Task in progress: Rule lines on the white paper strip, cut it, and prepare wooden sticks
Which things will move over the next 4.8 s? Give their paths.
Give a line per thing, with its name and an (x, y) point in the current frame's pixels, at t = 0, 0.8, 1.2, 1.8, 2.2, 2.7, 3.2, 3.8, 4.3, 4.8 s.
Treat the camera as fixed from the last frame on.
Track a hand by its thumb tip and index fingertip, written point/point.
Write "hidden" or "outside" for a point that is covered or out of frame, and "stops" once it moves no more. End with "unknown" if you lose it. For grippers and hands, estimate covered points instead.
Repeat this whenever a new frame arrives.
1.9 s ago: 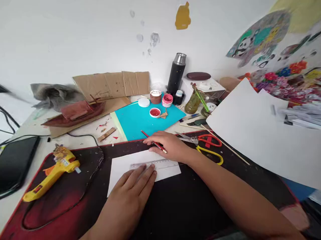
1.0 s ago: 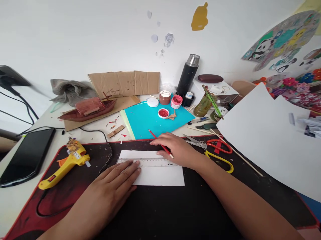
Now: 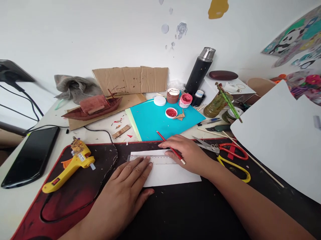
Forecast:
red pencil: (172, 148) (170, 148) (176, 143) (189, 132) (188, 132) (180, 136) (176, 139) (185, 135) (185, 140) (182, 143)
clear plastic ruler: (154, 160) (155, 156) (159, 158) (161, 156) (162, 156) (159, 153) (158, 156) stops
white paper strip: (162, 169) (163, 167) (164, 163) (165, 165) (165, 165) (164, 161) stops
yellow hot glue gun: (72, 167) (72, 167) (72, 167) (72, 167) (72, 167) (72, 167) (72, 167) (72, 167) (65, 163) (59, 160)
left hand: (151, 188)/(154, 165) (151, 183)/(156, 162) (138, 174)/(152, 163) (154, 177)/(153, 164) (158, 188)/(155, 164) (159, 176)/(154, 159) (158, 181)/(158, 160) (146, 142)/(137, 146) unknown
right hand: (166, 151)/(158, 148) (163, 153)/(157, 149) (169, 145)/(163, 145) (180, 130)/(176, 131) (179, 130)/(175, 132) (171, 134)/(167, 135) (167, 139)/(164, 141) (179, 133)/(174, 136) (177, 138)/(171, 138) (172, 142)/(168, 144)

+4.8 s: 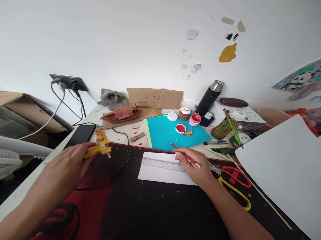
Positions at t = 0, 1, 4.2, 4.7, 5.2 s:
red pencil: (185, 155) (184, 155) (182, 132) (183, 132) (197, 137)
yellow hot glue gun: (97, 149) (96, 120) stops
left hand: (94, 153)/(94, 147) (125, 151)/(124, 145) unknown
right hand: (178, 153)/(174, 154) (176, 151)/(172, 153) (174, 127)/(171, 130) (176, 127)/(172, 130) (189, 131)/(185, 133)

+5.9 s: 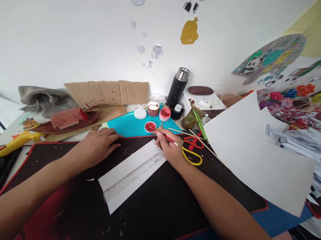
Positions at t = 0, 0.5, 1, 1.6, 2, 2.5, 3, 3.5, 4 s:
red pencil: (166, 137) (169, 135) (169, 139) (168, 143) (167, 143) (164, 150) (158, 151) (162, 152) (164, 151)
clear plastic ruler: (134, 175) (134, 175) (134, 175) (134, 175) (138, 173) (145, 174) (145, 174) (145, 180) (143, 170)
white paper strip: (133, 173) (133, 173) (133, 173) (133, 173) (138, 171) (144, 172) (142, 174) (142, 177) (142, 173)
left hand: (121, 143)/(123, 141) (120, 139)/(119, 142) (126, 143)/(119, 144) (119, 142)/(119, 143) (135, 207)/(134, 165) (129, 195)/(141, 165) (116, 199)/(129, 188) (117, 200)/(128, 188) (124, 200)/(130, 181)
right hand: (158, 132)/(154, 135) (162, 129)/(158, 132) (161, 132)/(157, 136) (159, 139)/(155, 141) (159, 140)/(156, 143) (156, 145)/(152, 148) (151, 148)/(148, 152) (156, 148)/(151, 150) (157, 147)/(153, 152)

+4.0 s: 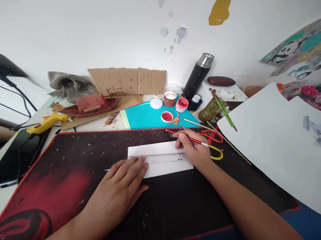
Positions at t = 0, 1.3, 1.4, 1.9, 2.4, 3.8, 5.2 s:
red pencil: (187, 137) (165, 150) (165, 150) (164, 150) (164, 150) (162, 150) (161, 149)
clear plastic ruler: (160, 159) (155, 154) stops
left hand: (146, 182)/(149, 166) (154, 189)/(158, 176) (153, 188)/(157, 175) (154, 188)/(155, 175) (152, 188)/(155, 176) (148, 182)/(150, 174) (147, 181)/(150, 173)
right hand: (180, 133)/(174, 138) (159, 155)/(154, 148) (158, 154)/(154, 147) (158, 152)/(153, 147) (157, 152)/(152, 149) (155, 152)/(150, 148) (154, 150)/(149, 147)

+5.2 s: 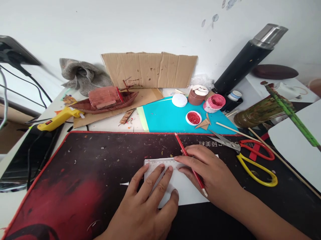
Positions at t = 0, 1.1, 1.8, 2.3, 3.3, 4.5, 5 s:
red pencil: (191, 165) (191, 165) (192, 163) (191, 163) (192, 154) (195, 152) (195, 153)
right hand: (182, 165)/(174, 159) (182, 165)/(175, 159) (183, 165)/(175, 159) (182, 165)/(176, 159) (191, 139)/(183, 154) (186, 137)/(184, 157) (185, 138)/(184, 158)

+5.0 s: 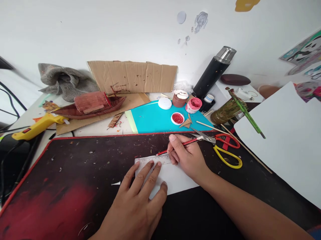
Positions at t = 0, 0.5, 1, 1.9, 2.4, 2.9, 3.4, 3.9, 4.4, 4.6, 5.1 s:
red pencil: (178, 146) (178, 146) (177, 146) (177, 146) (177, 147) (186, 146) (193, 142) (195, 140) (195, 139) (193, 140) (193, 143)
clear plastic ruler: (163, 161) (163, 161) (163, 160) (163, 161) (162, 161) (163, 159) (166, 161) (167, 166) (178, 188) (177, 187) (173, 180)
white paper strip: (168, 175) (168, 175) (168, 175) (168, 175) (168, 175) (168, 175) (168, 175) (168, 175) (168, 175) (170, 173) (166, 165)
left hand: (163, 198)/(165, 186) (163, 198)/(165, 186) (163, 198)/(165, 186) (163, 198)/(165, 186) (163, 198)/(165, 187) (162, 197)/(166, 186) (162, 193)/(165, 181) (162, 196)/(165, 185) (162, 223)/(171, 210) (159, 216)/(170, 205) (150, 192)/(165, 179)
right hand: (169, 134)/(170, 152) (169, 134)/(169, 152) (170, 134)/(170, 152) (170, 134)/(170, 152) (169, 134)/(169, 152) (179, 134)/(173, 149) (188, 131)/(179, 143) (191, 128)/(181, 141) (191, 129)/(181, 141) (188, 129)/(180, 142) (188, 131)/(179, 144)

